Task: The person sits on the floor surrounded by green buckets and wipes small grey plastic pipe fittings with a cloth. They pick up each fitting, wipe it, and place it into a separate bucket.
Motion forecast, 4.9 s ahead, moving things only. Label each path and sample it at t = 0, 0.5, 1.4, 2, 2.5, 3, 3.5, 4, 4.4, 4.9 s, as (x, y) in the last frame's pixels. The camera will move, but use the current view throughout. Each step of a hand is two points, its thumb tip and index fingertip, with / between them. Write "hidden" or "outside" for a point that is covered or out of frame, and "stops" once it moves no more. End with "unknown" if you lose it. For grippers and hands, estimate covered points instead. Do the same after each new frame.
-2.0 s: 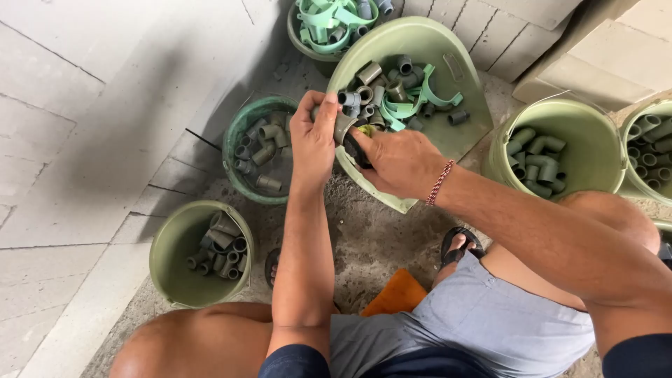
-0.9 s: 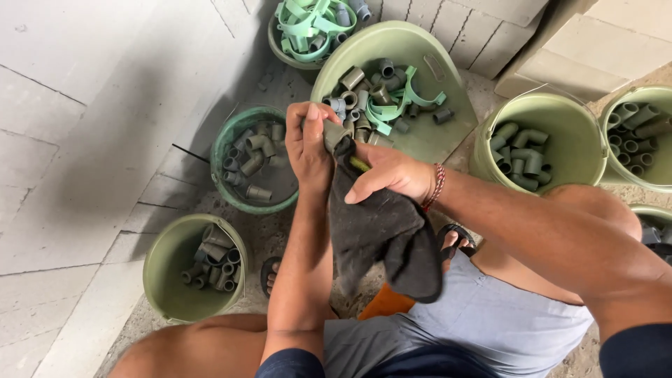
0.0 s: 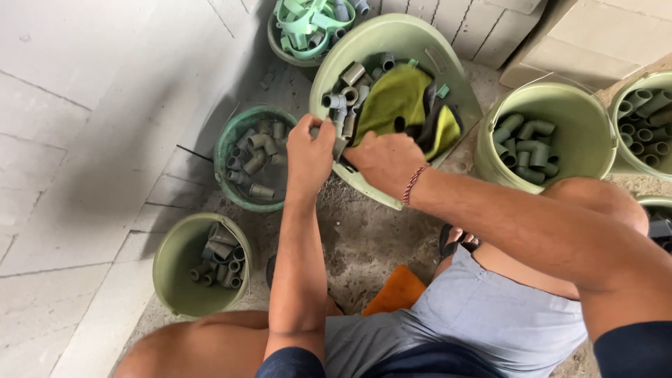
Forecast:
green and black cloth: (404, 107) (380, 200) (383, 144) (335, 125) (375, 94) (359, 127) (359, 154) (367, 154) (360, 151) (354, 169)
brownish-grey pipe fitting: (336, 145) (324, 133) (289, 118) hidden hidden hidden hidden hidden hidden hidden
left hand: (327, 123)/(334, 137) (301, 110)/(313, 120) (268, 100)/(286, 108) (333, 120)/(336, 110) (409, 162)/(390, 135) (326, 113)/(348, 123) (330, 116)/(356, 121) (343, 132)/(349, 119) (324, 113)/(346, 117) (357, 137)/(354, 113)
right hand: (368, 153)/(364, 161) (340, 161)/(329, 154) (372, 113)/(380, 82) (355, 144)/(332, 107) (397, 35)/(408, 82) (345, 132)/(366, 122) (347, 148)/(339, 124) (351, 117)/(364, 111) (348, 122)/(345, 104) (343, 157)/(338, 119)

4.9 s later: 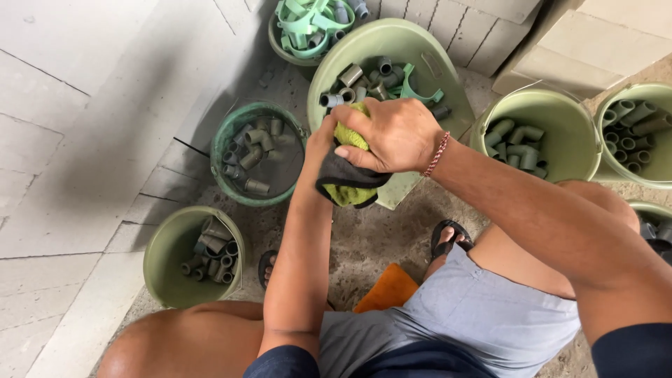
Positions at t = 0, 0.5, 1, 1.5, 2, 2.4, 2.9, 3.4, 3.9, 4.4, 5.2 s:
green and black cloth: (351, 163) (353, 141) (352, 132) (347, 127) (331, 124) (332, 136) (369, 141) (395, 141) (408, 130) (417, 121) (398, 89)
brownish-grey pipe fitting: hidden hidden hidden hidden hidden hidden (348, 112) (376, 78) (350, 70) stops
left hand: (355, 131)/(351, 109) (319, 113)/(334, 123) (323, 107)/(343, 111) (369, 119)/(369, 129) (354, 107)/(355, 116) (350, 110)/(351, 119) (322, 101)/(337, 105) (363, 126)/(372, 129) (398, 142)/(407, 149) (377, 126)/(376, 136) (242, 173)/(230, 157)
right hand: (341, 150)/(336, 112) (349, 93)/(357, 67) (369, 116)/(357, 101) (378, 85)/(376, 65) (377, 104)/(375, 87) (355, 149)/(335, 94) (379, 78)/(372, 51) (376, 67)/(398, 65) (381, 88)/(403, 37) (410, 77)/(427, 73) (393, 58)/(397, 44)

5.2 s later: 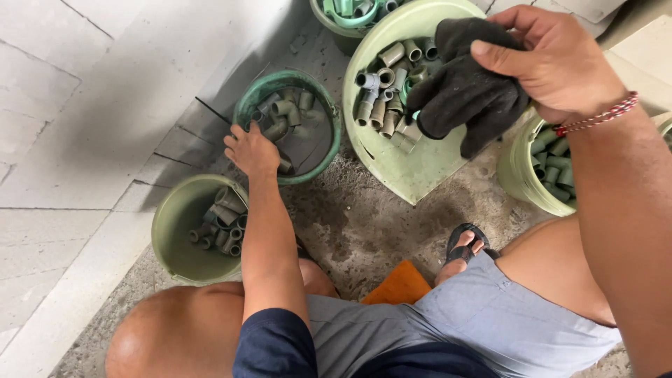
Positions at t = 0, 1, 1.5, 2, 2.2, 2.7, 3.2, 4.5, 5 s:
green and black cloth: (469, 86) (404, 121) (421, 92) (416, 134) (415, 171) (410, 171) (405, 128) (420, 154) (396, 132)
left hand: (262, 145)/(252, 126) (374, 119)/(383, 98) (343, 70)/(313, 32) (387, 100)/(405, 91) (392, 100)/(417, 101) (405, 108)/(416, 124) (390, 101)/(393, 123) (400, 106)/(407, 124) (366, 93)/(374, 106)
right hand: (474, 49)/(481, 34) (394, 144)/(382, 82) (431, 67)/(445, 57) (403, 122)/(409, 78) (406, 116)/(400, 91) (402, 134)/(410, 108) (415, 96)/(414, 100) (431, 137)/(430, 119) (412, 124)/(408, 123)

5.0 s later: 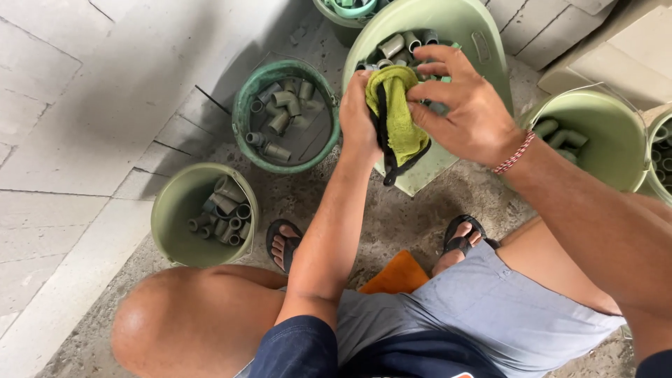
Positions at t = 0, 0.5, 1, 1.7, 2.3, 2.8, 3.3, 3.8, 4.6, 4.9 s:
green and black cloth: (397, 116) (414, 107) (422, 103) (416, 96) (413, 98) (431, 73) (443, 66) (430, 93) (429, 116) (443, 112)
blue-grey pipe coupling: hidden hidden hidden hidden hidden (454, 38) (432, 40) (429, 56) (425, 82) (435, 80)
left hand: (367, 75)/(375, 89) (389, 79)/(393, 79) (395, 80)/(403, 78) (416, 100)/(393, 60) (362, 67)/(389, 81) (418, 103)/(392, 79) (423, 82)/(417, 65) (398, 79)/(396, 107) (371, 68)/(428, 58) (388, 93)/(435, 63)
right hand: (412, 104)/(409, 105) (406, 116)/(406, 102) (407, 112)/(457, 91) (419, 53)/(445, 83) (424, 77)/(417, 58) (501, 7)/(464, 19) (475, 26)/(460, 29) (420, 89)/(446, 78) (446, 107)/(456, 60) (454, 99)/(465, 54)

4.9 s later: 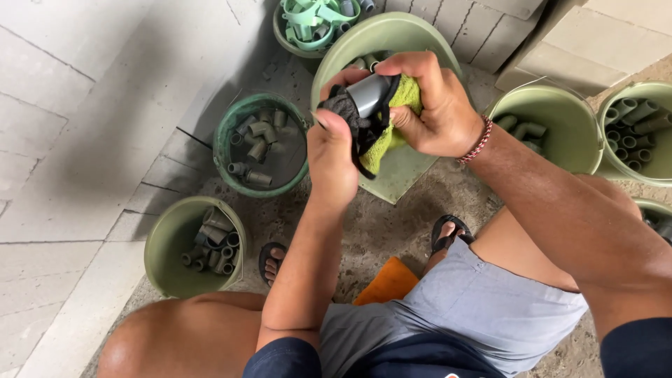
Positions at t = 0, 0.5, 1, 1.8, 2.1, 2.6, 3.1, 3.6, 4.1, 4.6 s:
green and black cloth: (378, 121) (358, 129) (352, 138) (403, 109) (473, 56) (438, 77) (492, 14) (488, 26) (442, 80) (473, 51)
blue-grey pipe coupling: (365, 94) (335, 103) (328, 109) (366, 112) (373, 95) (403, 60) (425, 53) (437, 53) (447, 44) (429, 63)
left hand: (322, 111)/(364, 81) (333, 102)/(348, 111) (305, 94)/(327, 95) (375, 124)/(373, 74) (367, 102)/(367, 63) (413, 63)/(406, 43) (402, 37)/(426, 31) (413, 31)/(451, 24) (431, 32)/(460, 24) (411, 38)/(441, 39)
right hand: (386, 109)/(389, 70) (366, 106)/(358, 89) (341, 151)/(349, 85) (402, 116)/(402, 48) (514, 20)/(511, 8) (433, 93)/(440, 22) (455, 36)/outside (475, 36)/outside (423, 70)/(436, 85) (458, 57)/(465, 24)

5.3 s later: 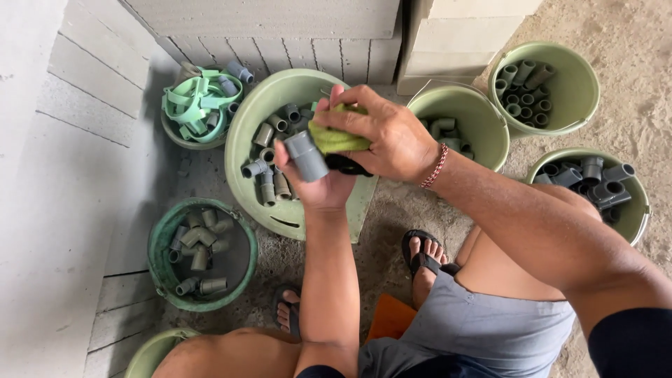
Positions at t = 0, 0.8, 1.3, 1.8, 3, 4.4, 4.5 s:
green and black cloth: (340, 136) (371, 164) (502, 106) outside (577, 79) (306, 69) (295, 91)
blue-grey pipe coupling: (306, 156) (339, 117) outside (599, 164) hidden hidden hidden
dark grey pipe fitting: hidden hidden hidden hidden hidden (288, 102) (291, 118)
left hand: (275, 142)/(321, 96) (317, 124)/(354, 106) (501, 66)/(487, 44) outside (571, 34)/(576, 60) (269, 103)/(287, 95) (278, 99)/(289, 93)
right hand: (334, 149)/(319, 120) (338, 142)/(340, 123) outside (590, 167)/(608, 160) (587, 58)/(592, 38) (314, 67)/(310, 46) (294, 120)/(290, 83)

